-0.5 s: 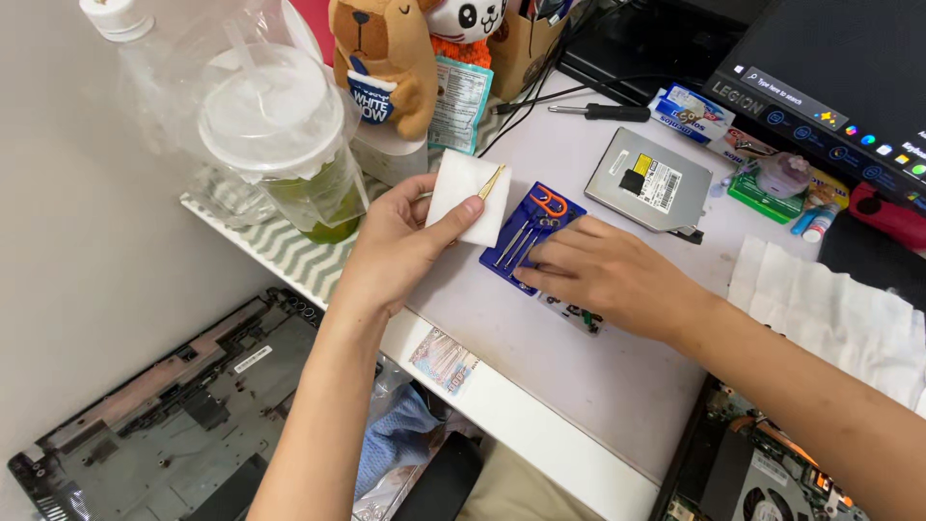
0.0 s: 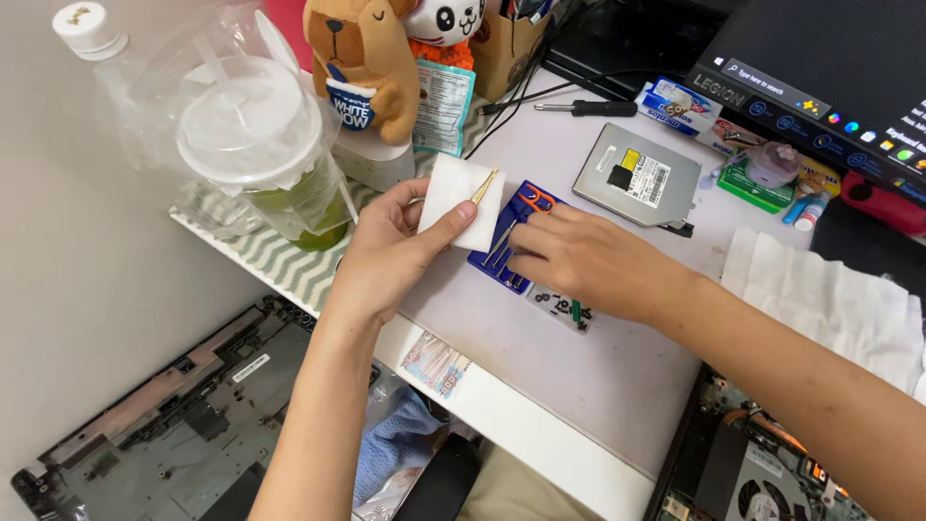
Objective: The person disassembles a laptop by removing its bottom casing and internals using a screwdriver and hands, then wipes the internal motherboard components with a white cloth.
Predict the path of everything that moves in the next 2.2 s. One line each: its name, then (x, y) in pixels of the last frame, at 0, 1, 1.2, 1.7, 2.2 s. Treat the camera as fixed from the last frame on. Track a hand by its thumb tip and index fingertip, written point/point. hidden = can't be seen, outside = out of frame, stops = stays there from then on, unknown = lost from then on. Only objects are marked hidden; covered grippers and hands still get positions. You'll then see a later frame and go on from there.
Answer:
white foam pad with gold tweezers: (463, 201) (503, 210) (503, 210) (517, 226) (501, 239)
small metal screwdriver: (509, 256) hidden hidden hidden outside
left hand: (480, 206)/(462, 187) (523, 211)/(493, 192) (525, 206)/(495, 198) (535, 235)/(499, 201) (511, 254)/(473, 216)
right hand: (534, 263)/(522, 269) (551, 264)/(535, 265) (550, 266)/(535, 267) (589, 292)/(579, 294) outside

